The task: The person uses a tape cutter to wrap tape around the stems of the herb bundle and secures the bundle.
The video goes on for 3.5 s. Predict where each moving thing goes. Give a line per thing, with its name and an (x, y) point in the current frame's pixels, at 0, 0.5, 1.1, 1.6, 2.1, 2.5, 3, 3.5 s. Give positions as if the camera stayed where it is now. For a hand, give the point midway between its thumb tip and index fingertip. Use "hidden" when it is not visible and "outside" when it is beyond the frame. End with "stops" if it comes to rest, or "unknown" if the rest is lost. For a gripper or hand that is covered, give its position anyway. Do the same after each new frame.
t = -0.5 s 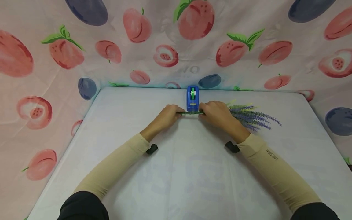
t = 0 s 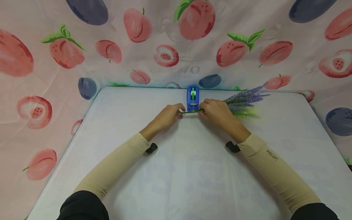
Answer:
left hand: (184, 114) (184, 111) (185, 110) (187, 105) stops
right hand: (200, 112) (201, 109) (200, 110) (199, 108) (198, 105) stops

